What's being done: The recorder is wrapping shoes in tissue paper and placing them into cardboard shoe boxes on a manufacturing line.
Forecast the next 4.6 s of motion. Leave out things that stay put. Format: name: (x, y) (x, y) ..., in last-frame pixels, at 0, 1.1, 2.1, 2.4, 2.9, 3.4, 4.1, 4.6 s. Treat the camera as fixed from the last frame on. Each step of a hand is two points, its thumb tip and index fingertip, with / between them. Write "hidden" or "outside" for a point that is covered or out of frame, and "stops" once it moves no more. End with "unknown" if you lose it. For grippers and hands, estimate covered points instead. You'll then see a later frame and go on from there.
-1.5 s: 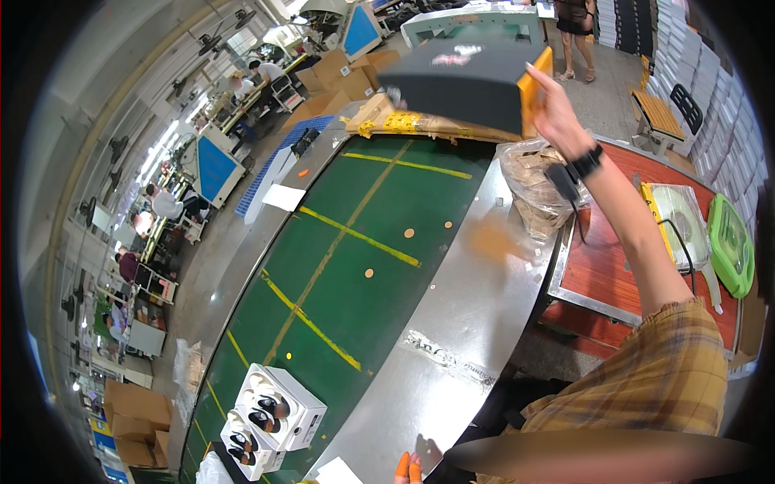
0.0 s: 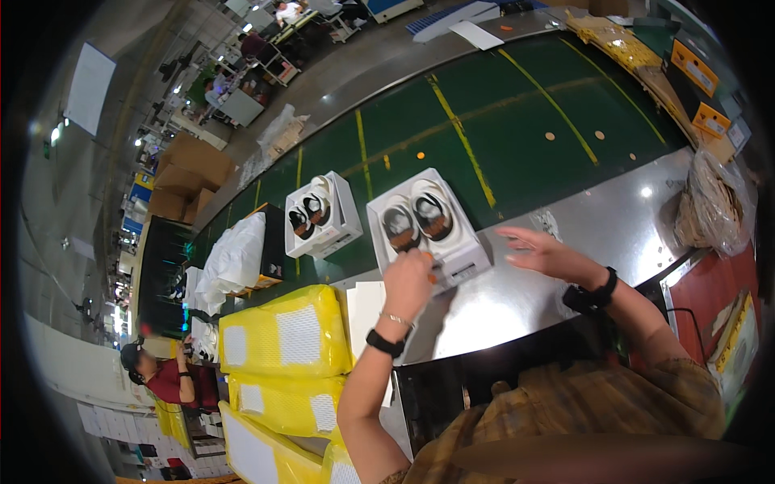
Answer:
white shoe box base: (446, 257) (461, 282) (448, 283) (457, 298) (433, 292) stops
white GEOX box lid: (420, 223) (619, 226) (608, 235) stops
white sneaker with black heel: (430, 209) (638, 214) (630, 228) (630, 228) (630, 228) (630, 228) (627, 221) (591, 223)
white sneaker with black heel: (401, 226) (614, 223) (602, 232) stops
white tissue paper sheet: hidden hidden (314, 412) (354, 394) (413, 365) (459, 329) (464, 345) (432, 347)
left hand: (428, 276)/(426, 271) (477, 332)/(474, 325) (302, 419)/(309, 424) (335, 390)/(336, 392) (351, 388)/(343, 375) (330, 401)/(328, 401) (349, 357)/(345, 361) (320, 350)/(317, 350)
right hand: (511, 263)/(501, 233) (662, 232)/(663, 212) (474, 295)/(467, 291) (490, 344)/(485, 333) (499, 297)/(498, 280) (561, 263)/(555, 255) (630, 236)/(631, 215) (624, 224)/(617, 193)

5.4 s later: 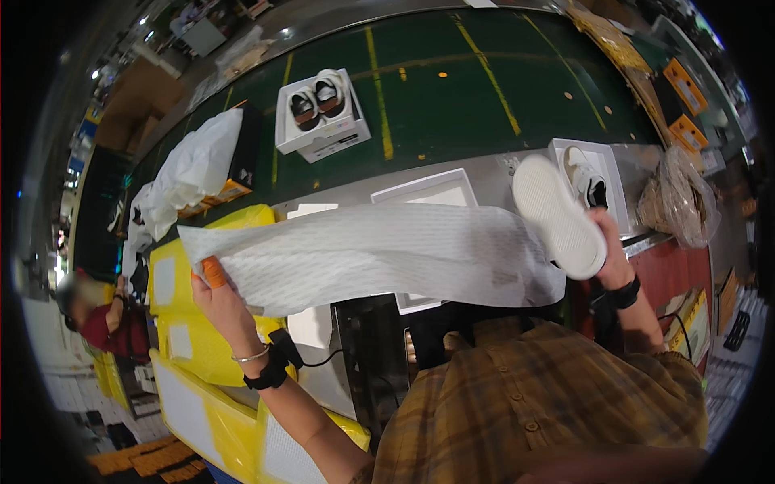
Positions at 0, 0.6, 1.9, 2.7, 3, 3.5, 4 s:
white sneaker with black heel: (558, 218) (522, 213) (422, 257) hidden hidden hidden hidden
white sneaker with black heel: (586, 178) (586, 178) (586, 178) (580, 181) (589, 150) (440, 184) (448, 208)
white tissue paper sheet: (381, 257) (365, 237) (368, 244) (479, 224) (505, 226) (511, 212) (500, 208)
left hand: (207, 257)/(215, 257) (230, 258)/(233, 260) (360, 275)/(353, 259) (470, 266)/(469, 235) (483, 242)/(484, 211) (448, 192)/(445, 177) (442, 191)/(430, 205)
right hand: (588, 215)/(559, 208) (533, 221)/(542, 201) (438, 255)/(425, 231) (580, 218)/(595, 203) (596, 201)/(608, 189) (518, 253)/(507, 229) (512, 235)/(491, 262)

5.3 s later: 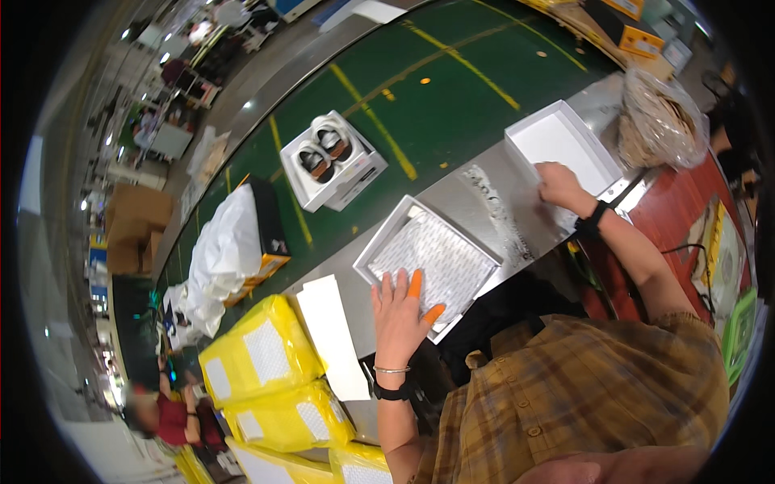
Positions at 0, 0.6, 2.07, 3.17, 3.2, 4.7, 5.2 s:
white shoe box base: (427, 266) (427, 266) hidden (519, 190) (515, 195) outside outside
white GEOX box lid: (564, 152) (415, 266) (469, 244) (547, 122) (546, 124) outside outside
white GEOX box lid: (326, 159) (326, 159) (333, 141) (415, 263) (417, 263) (422, 263) (403, 267)
white sneaker with black heel: (333, 139) (333, 139) (345, 122) (420, 243) (422, 244) (433, 243) (410, 243)
white sneaker with black heel: (314, 161) (314, 161) (324, 141) (405, 280) (405, 280) (412, 278) (396, 278)
left hand: (441, 307)/(415, 275) (421, 305)/(371, 287) (345, 183)/(346, 182) (446, 331)/(450, 316) (450, 332)/(454, 317) (457, 332)/(453, 317) (441, 334)/(424, 312)
right hand: (540, 191)/(536, 171) (467, 227)/(448, 226) (531, 238)/(513, 223) (577, 151)/(553, 150) (572, 154)/(549, 153) (488, 258)/(465, 233) (453, 203)/(440, 196)

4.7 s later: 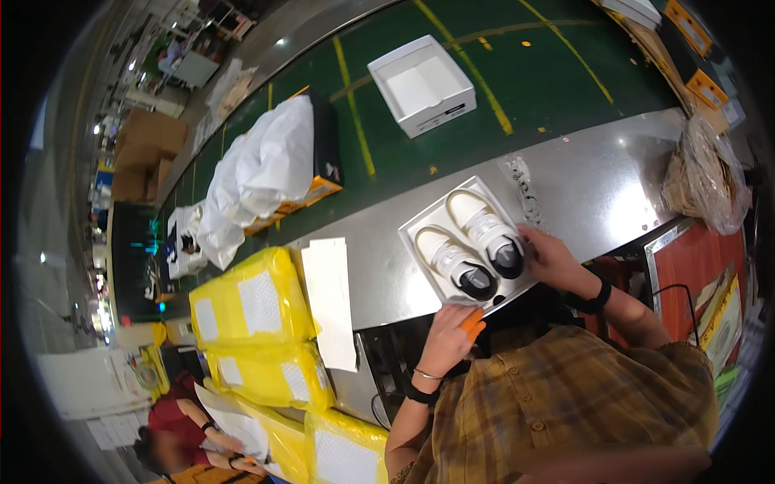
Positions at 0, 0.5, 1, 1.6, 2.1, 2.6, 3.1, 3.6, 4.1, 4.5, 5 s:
white shoe box base: (421, 86) (421, 86) (435, 63) (416, 241) (384, 274) stops
white GEOX box lid: (470, 250) (445, 249) (530, 222) (561, 224) stops
white sneaker with black heel: (487, 232) (462, 226) (558, 204) (599, 199) (599, 199) (599, 199) (599, 199) (594, 190) (557, 169) (371, 296) (366, 286)
white sneaker with black heel: (455, 263) (436, 257) (523, 223) (560, 212) stops
white tissue paper sheet: hidden hidden hidden (286, 380) (286, 383) (358, 344) (385, 309) (411, 237) (394, 263) (356, 286) (355, 295)
left hand: (480, 327)/(481, 311) (462, 322)/(451, 296) (531, 293)/(531, 287) (283, 344)/(282, 345) (286, 362)/(288, 363) (296, 377)/(277, 376) (288, 373)/(288, 372) (277, 298)/(289, 304) (268, 297)/(287, 301) (241, 309)/(265, 302) (329, 341)/(329, 321)
right hand: (529, 260)/(516, 229) (511, 194)/(499, 180) (475, 75)/(475, 66) (476, 278)/(470, 271) (433, 341)/(405, 310) (437, 282)/(414, 256) (492, 229)/(482, 202) (585, 206)/(586, 190) (584, 180)/(583, 137) (371, 286)/(368, 269) (379, 313)/(386, 263)

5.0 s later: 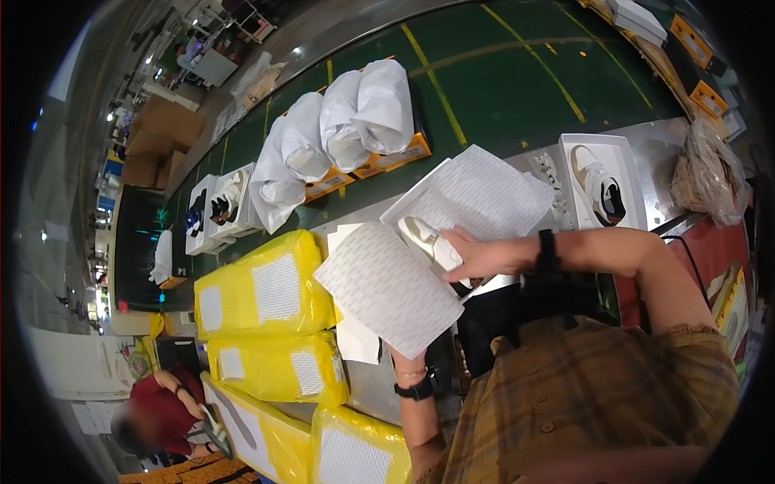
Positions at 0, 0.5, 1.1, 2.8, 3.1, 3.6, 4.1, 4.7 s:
white shoe box base: (442, 224) (442, 224) (442, 224) (442, 224) (460, 253) (489, 303) (671, 161) (638, 191)
white GEOX box lid: (603, 183) (603, 183) (603, 183) (463, 212) (418, 244) (494, 239) (687, 130) (651, 145)
white sneaker with black heel: (598, 185) (587, 188) (489, 223) hidden hidden hidden hidden hidden
white tissue paper sheet: (424, 260) (462, 214) (473, 188) (473, 188) hidden hidden hidden hidden
left hand: (389, 313)/(386, 295) (480, 263)/(457, 241) (485, 259)/(491, 246) (456, 274)/(406, 235) (404, 300)/(380, 287) (392, 304)/(420, 275) (444, 263)/(447, 243) (506, 248)/(494, 218)
right hand: (449, 278)/(448, 234) (597, 222)/(606, 205) (543, 243)/(536, 206) (528, 214)/(506, 195) (446, 223)/(442, 200) (536, 259)/(515, 238) (721, 182)/(696, 160) (695, 192)/(671, 178)

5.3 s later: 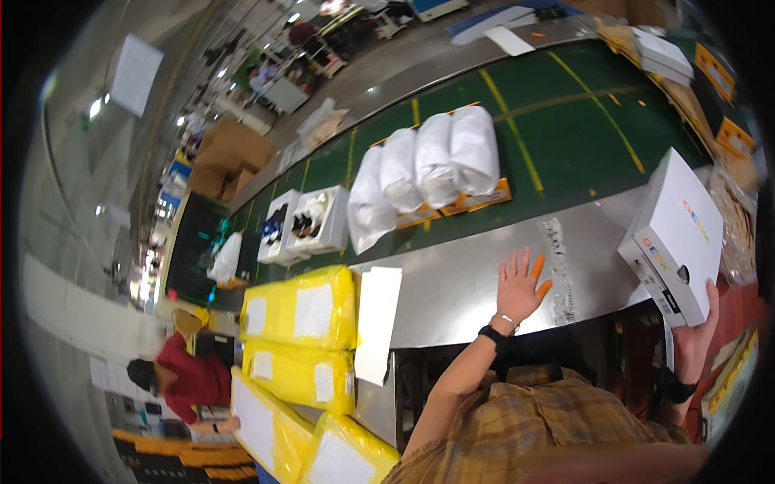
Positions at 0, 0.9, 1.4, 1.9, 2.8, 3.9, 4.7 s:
white shoe box base: (651, 264) (560, 320) (555, 324) (552, 328) hidden (642, 412) (542, 394)
white GEOX box lid: (683, 230) (623, 229) (621, 231) (631, 244) (717, 287) (673, 286) (619, 271)
left hand: (547, 282)/(537, 255) (562, 273)/(549, 248) (560, 272)/(547, 251) (549, 274)/(543, 252) (512, 276)/(513, 259) (499, 310)/(501, 285) (475, 314)/(466, 292)
right hand: (709, 280)/(693, 266) (676, 268)/(650, 257) (679, 279)/(653, 263) (678, 302)/(649, 280) (711, 343)/(721, 290) (679, 351)/(689, 302) (657, 332)/(646, 300)

